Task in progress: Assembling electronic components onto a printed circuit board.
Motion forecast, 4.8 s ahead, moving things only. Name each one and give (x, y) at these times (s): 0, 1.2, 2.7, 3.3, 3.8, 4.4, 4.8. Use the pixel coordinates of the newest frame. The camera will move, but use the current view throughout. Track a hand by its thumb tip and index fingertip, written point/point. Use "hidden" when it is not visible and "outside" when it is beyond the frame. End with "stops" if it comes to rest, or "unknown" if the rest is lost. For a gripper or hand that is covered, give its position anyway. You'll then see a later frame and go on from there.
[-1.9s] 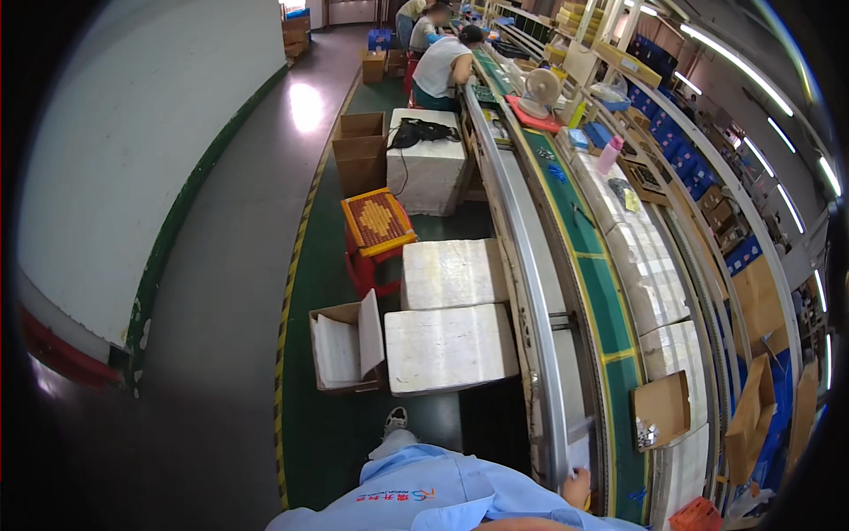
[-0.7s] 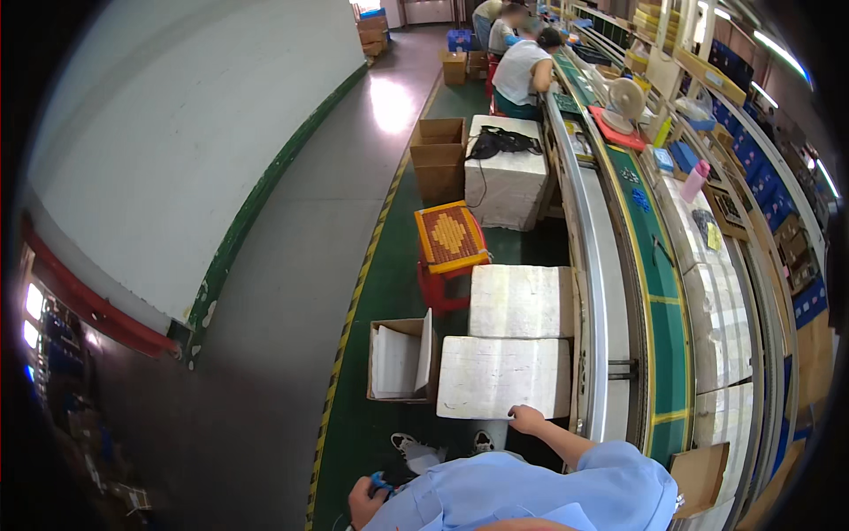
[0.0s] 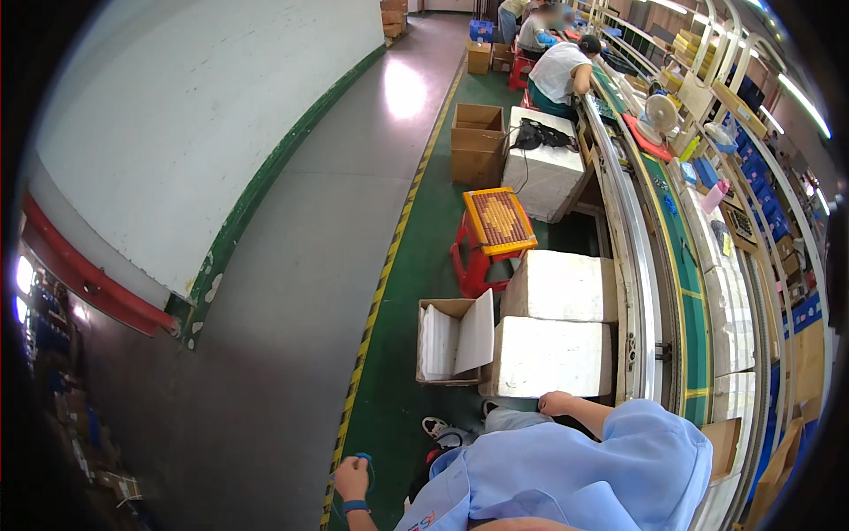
red stool with bamboo seat mat: (495, 230) (495, 230) (495, 230) (495, 230) (495, 230) (518, 182) (525, 208)
metal alligator clip: hidden hidden hidden (372, 173) (434, 151) (494, 133) (503, 135)
left hand: (362, 458)/(358, 463) (409, 431)/(402, 432) (308, 288)/(307, 288) (372, 172)/(371, 174) (426, 145)/(427, 147) (493, 133)/(490, 135) (503, 134)/(500, 135)
right hand: (541, 414)/(540, 411) (517, 381)/(516, 379) (434, 285)/(436, 289) (445, 264)/(445, 268) (440, 230)/(442, 237) (531, 162)/(534, 166) (513, 195)/(510, 201)

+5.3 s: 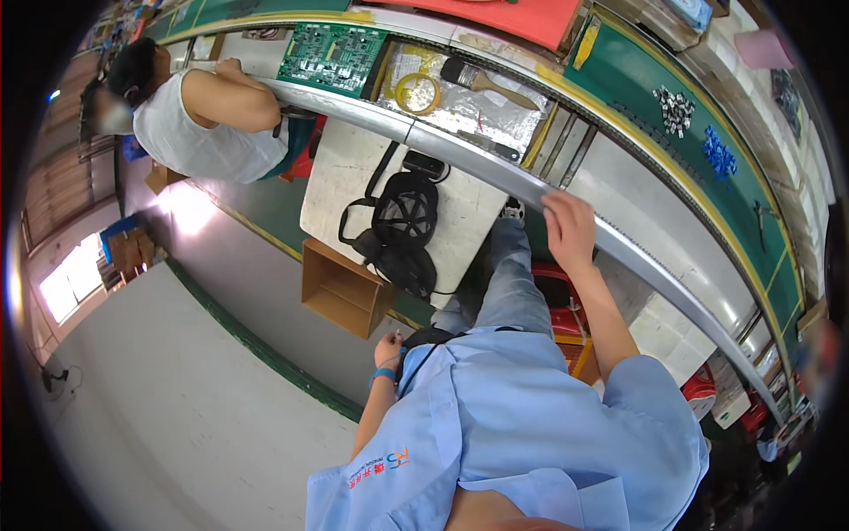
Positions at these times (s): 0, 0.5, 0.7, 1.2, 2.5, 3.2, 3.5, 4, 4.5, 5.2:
green circuit board panel: (332, 57) (332, 57) (332, 57) (332, 57) (441, 87) (558, 143) stops
metal alligator clip: (397, 333) (408, 323) (394, 297) hidden hidden hidden hidden (386, 89) (379, 90) (373, 91)
left hand: (401, 335)/(399, 336) (409, 325)/(406, 326) (401, 297)/(395, 300) (321, 134)/(319, 117) (413, 126)/(407, 93) (504, 193)/(525, 161) (390, 101)/(387, 82) (397, 86)/(400, 81) (391, 86)/(390, 88) (382, 90)/(381, 91)
right hand: (548, 213)/(548, 200) (572, 200)/(579, 183) (575, 201)/(579, 187) (576, 199)/(583, 182) (587, 202)/(602, 182) (659, 234)/(678, 232) (655, 231)/(676, 233) (649, 223)/(671, 222) (640, 230)/(665, 226) (632, 232)/(657, 221)

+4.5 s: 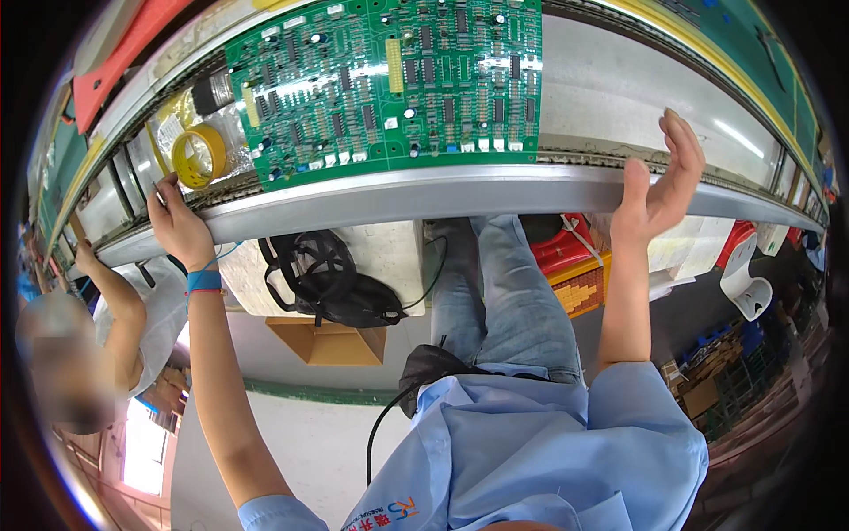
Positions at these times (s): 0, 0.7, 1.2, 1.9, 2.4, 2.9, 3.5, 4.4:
metal alligator clip: (162, 196) (159, 202) (163, 199) (167, 198) (171, 198) (174, 194) (180, 192) (172, 194)
left hand: (165, 182)/(174, 177) (165, 193)/(170, 187) (167, 189)/(175, 183) (171, 188)/(178, 183) stops
right hand: (630, 151)/(671, 122) (618, 167)/(652, 117) (613, 169)/(647, 119) (610, 166)/(641, 117) (598, 161)/(626, 115) (596, 152)/(623, 107) (593, 143)/(613, 104) (592, 138)/(617, 104)

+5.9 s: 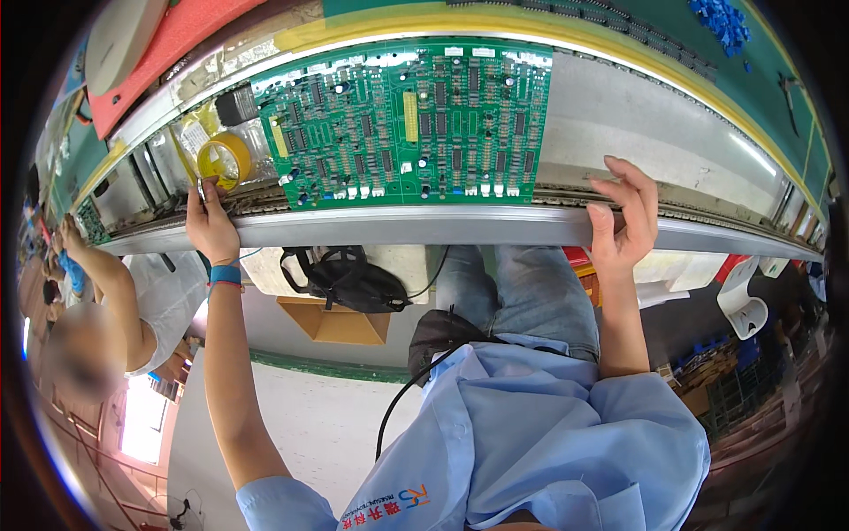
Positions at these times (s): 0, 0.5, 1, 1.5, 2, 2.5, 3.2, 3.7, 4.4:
small blue component: hidden hidden hidden hidden outside outside outside (430, 38) (418, 43)
right hand: (588, 200)/(600, 183) (584, 200)/(595, 183) (602, 180)/(619, 165) (695, 10)/(696, 1) (699, 5)/outside outside (578, 7)/outside (444, 40)/(425, 32) (428, 40)/(412, 19)

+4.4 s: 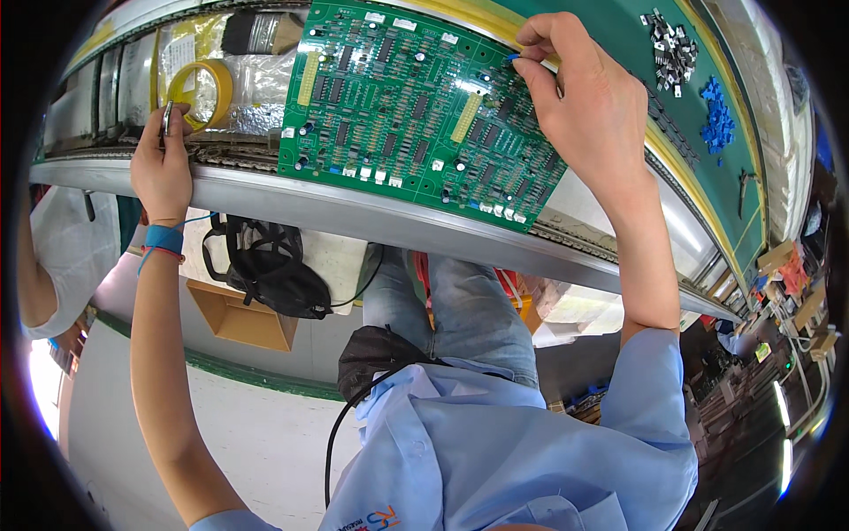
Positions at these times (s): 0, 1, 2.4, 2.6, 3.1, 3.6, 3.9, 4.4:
small blue component: hidden hidden (713, 86) (663, 22) (355, 4) (353, 8) stops
right hand: (520, 59)/(528, 37) (727, 129)/(733, 124) (718, 88)/(707, 70) (674, 26)/(655, 4) outside (364, 3)/outside outside (365, 1)/outside

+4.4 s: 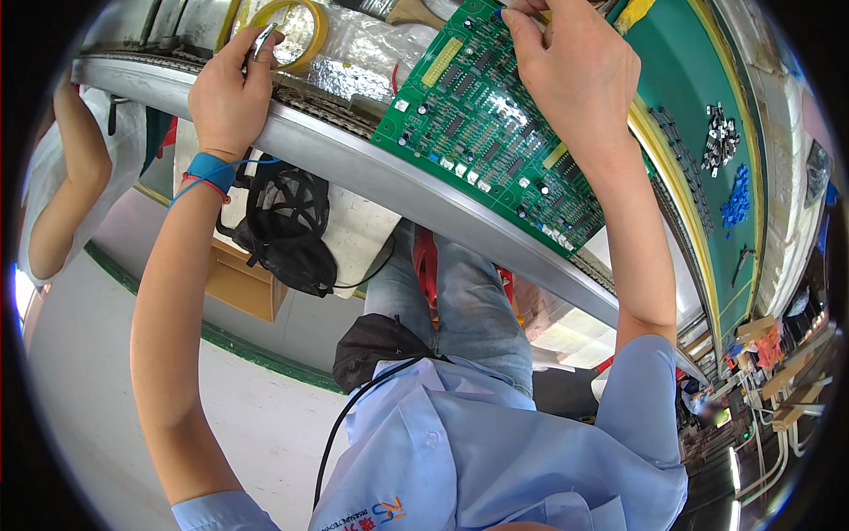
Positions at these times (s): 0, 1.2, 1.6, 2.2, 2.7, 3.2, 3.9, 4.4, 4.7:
black transistor with metal tab: hidden hidden (709, 150) (671, 175) (644, 168) stops
metal alligator clip: (261, 41) (234, 49) (231, 49) (230, 47) stops
left hand: (272, 41)/(275, 34) (251, 44)/(255, 39) stops
right hand: (523, 16)/outside (727, 117)/(731, 114) (717, 154)/(716, 136) (673, 184)/(670, 170) (648, 180)/(648, 167) (646, 168)/(653, 151) (648, 170)/(655, 153) (648, 169)/(656, 153) (656, 168)/(662, 150)

